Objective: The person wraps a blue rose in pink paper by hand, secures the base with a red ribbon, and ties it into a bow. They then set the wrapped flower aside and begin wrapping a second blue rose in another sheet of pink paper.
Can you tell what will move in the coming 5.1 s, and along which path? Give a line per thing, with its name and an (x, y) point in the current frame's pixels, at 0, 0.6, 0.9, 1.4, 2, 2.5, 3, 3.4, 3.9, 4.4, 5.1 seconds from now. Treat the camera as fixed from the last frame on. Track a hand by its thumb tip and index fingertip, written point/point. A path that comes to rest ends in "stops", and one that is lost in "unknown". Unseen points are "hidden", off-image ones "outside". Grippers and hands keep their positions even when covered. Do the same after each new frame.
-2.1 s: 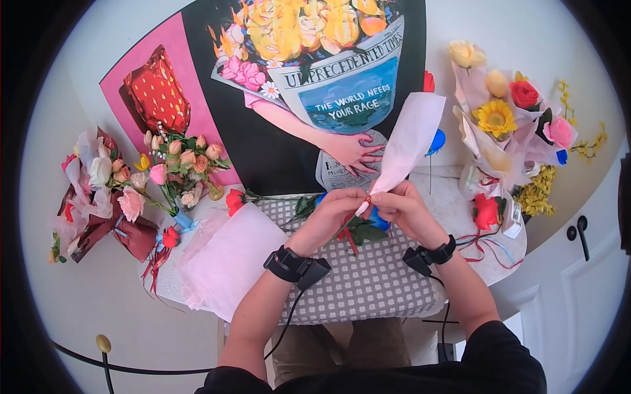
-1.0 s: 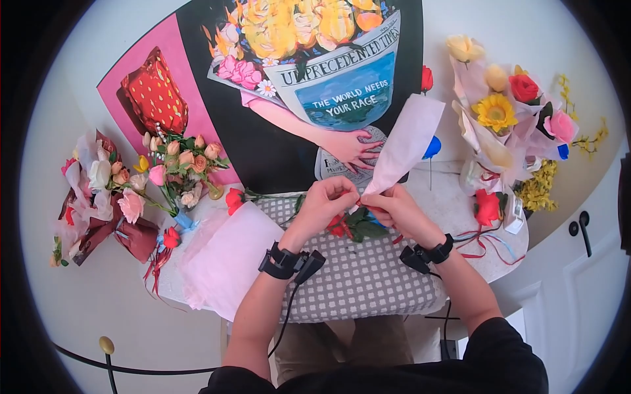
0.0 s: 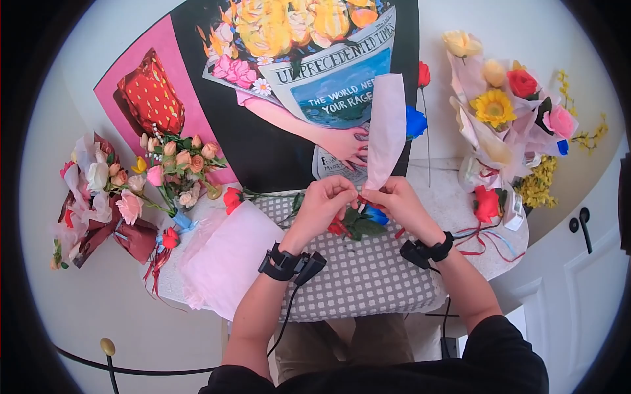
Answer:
rose wrapped in pink paper: (385, 138) (379, 140) (342, 131) (345, 120) (348, 120) (359, 118) (345, 120) (355, 115) (360, 116) (360, 119) (417, 132)
red ribbon: (359, 199) (358, 200) (354, 194) (350, 187) (352, 186) (351, 184) (351, 185) (354, 183) stops
left hand: (354, 190)/(355, 194) (354, 190)/(357, 196) (345, 184)/(350, 188) (338, 177)/(342, 181) (338, 177)/(344, 180) (335, 176)/(342, 179) (336, 177)/(348, 181) (338, 176)/(348, 181) (338, 177)/(345, 180) (346, 180)/(353, 182) (350, 181)/(349, 185)
right hand: (366, 192)/(363, 197) (362, 193)/(358, 190) (362, 196)/(357, 186) (366, 190)/(364, 191) (367, 188)/(365, 190) (369, 187)/(366, 191) (360, 189)/(361, 191) (364, 184)/(362, 185) (367, 184)/(367, 185) (364, 186)/(364, 186) (367, 180)/(359, 186)

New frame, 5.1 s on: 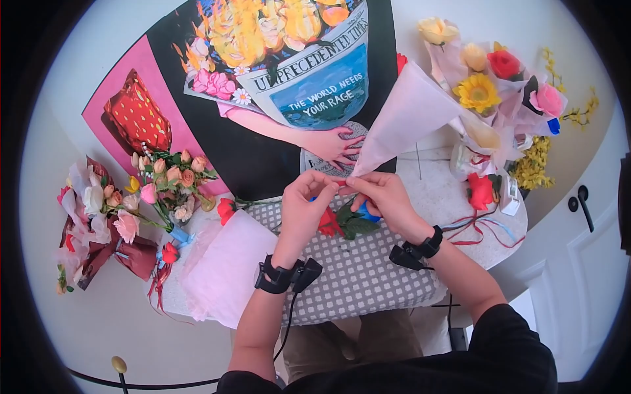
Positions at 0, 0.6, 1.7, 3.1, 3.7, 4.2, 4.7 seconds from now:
rose wrapped in pink paper: (399, 126) (387, 126) (392, 136) (378, 128) stops
left hand: (335, 183)/(334, 186) (342, 189)/(336, 188) (349, 197)/(349, 192) (348, 195)/(357, 195) (349, 200)/(354, 199) (345, 194)/(350, 194) (330, 178)/(333, 171)

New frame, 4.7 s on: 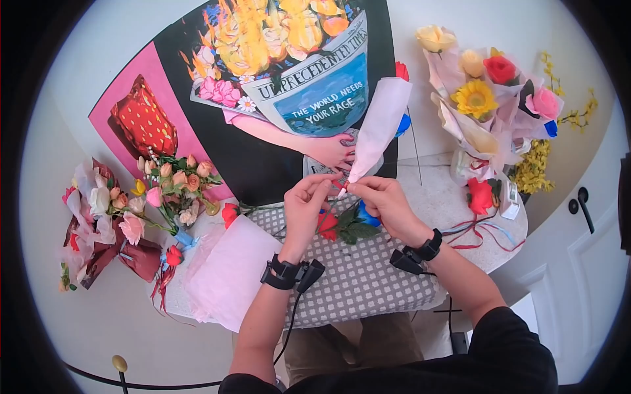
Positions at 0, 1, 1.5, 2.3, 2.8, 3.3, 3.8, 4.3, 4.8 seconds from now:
rose wrapped in pink paper: (377, 133) (371, 131) (387, 133) (383, 142) (381, 145) (392, 143) (398, 145) (396, 143) (397, 137)
red ribbon: (342, 184) (346, 195) (349, 191) (339, 197) (339, 192) (347, 190) (349, 194) (348, 194) (347, 187)
left hand: (331, 184)/(335, 177) (342, 192)/(342, 186) (339, 190)/(339, 183) (331, 187)/(333, 184) (340, 188)/(328, 166) (356, 203)/(346, 195) (360, 209)/(354, 214) (367, 220)/(366, 219) (322, 182)/(334, 185)
right hand: (355, 185)/(350, 189) (352, 186)/(347, 198) (359, 181)/(359, 196) (348, 198)/(352, 208) (350, 196)/(350, 210) (356, 185)/(354, 201) (358, 182)/(350, 191) stops

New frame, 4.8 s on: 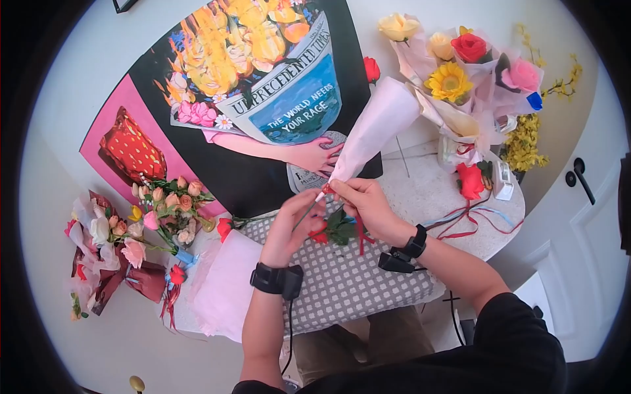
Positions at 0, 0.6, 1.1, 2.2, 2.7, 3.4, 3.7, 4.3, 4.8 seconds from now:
rose wrapped in pink paper: (371, 134) (374, 141) (384, 141) (388, 139) (381, 143) (375, 145) stops
red ribbon: (327, 190) (327, 191) (326, 189) (325, 188) (324, 194) stops
left hand: (302, 188)/(315, 190) (329, 196)/(334, 195) (326, 195)/(325, 194) (315, 194)/(322, 180) (313, 196)/(325, 185) (311, 195)/(310, 188) (314, 201)/(315, 197) (317, 209)/(320, 195) (321, 207)/(320, 194)
right hand: (337, 182)/(331, 197) (337, 184)/(333, 199) (339, 182)/(331, 198) (338, 184)/(334, 200) (336, 186)/(331, 200) (333, 191)/(331, 199) stops

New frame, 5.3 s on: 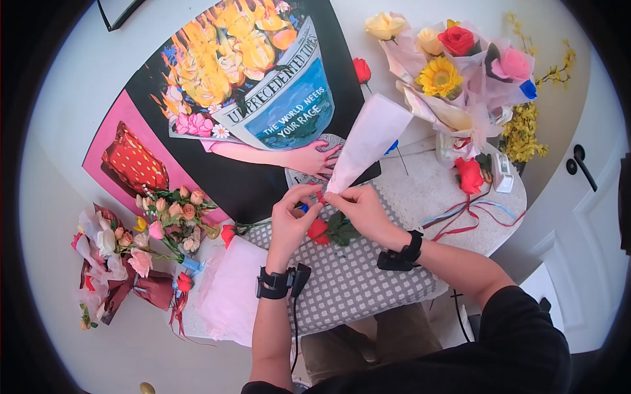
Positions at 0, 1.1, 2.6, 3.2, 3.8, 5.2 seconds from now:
red ribbon: (319, 197) (321, 200) (322, 200) (325, 192) (322, 197) (332, 194)
left hand: (320, 205)/(320, 188) (313, 199)/(313, 191) (318, 200)/(318, 190) (322, 202)/(319, 198) (329, 206)/(331, 205) (340, 228)/(345, 233)
right hand: (329, 196)/(335, 208) (329, 196)/(334, 206) (331, 195)/(337, 205) (333, 194)/(340, 205) (335, 188)/(330, 198) (337, 181)/(326, 194)

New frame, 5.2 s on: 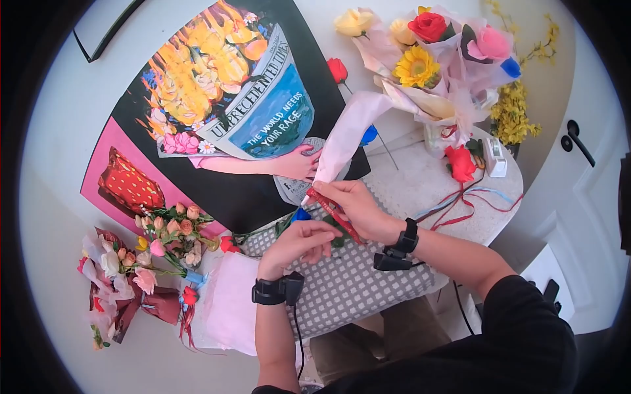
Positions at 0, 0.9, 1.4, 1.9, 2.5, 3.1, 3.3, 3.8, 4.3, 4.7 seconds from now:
rose wrapped in pink paper: (342, 141) (340, 144) (342, 144) (340, 143) (337, 148) (345, 139) (353, 133) (352, 133) (345, 140) (333, 144)
red ribbon: (317, 198) (304, 205) (307, 203) (305, 206) (302, 212) (315, 204) (317, 199) (309, 198) (307, 202) (306, 208)
left hand: (329, 230)/(336, 235) (304, 205)/(306, 203) (287, 211)/(298, 211) (293, 210)/(303, 221) (291, 205)/(295, 213) (322, 209)/(325, 213) (327, 210)/(329, 211) (312, 202)/(320, 204) (300, 203)/(302, 198) (299, 208)/(302, 201)
right hand: (320, 185)/(311, 198) (317, 194)/(310, 207) (317, 193)/(309, 203) (316, 195)/(310, 206) (313, 202)/(313, 211) (318, 196)/(314, 202) (322, 190)/(315, 196) (321, 192)/(315, 202) (319, 191)/(314, 199) (315, 202)/(314, 209)

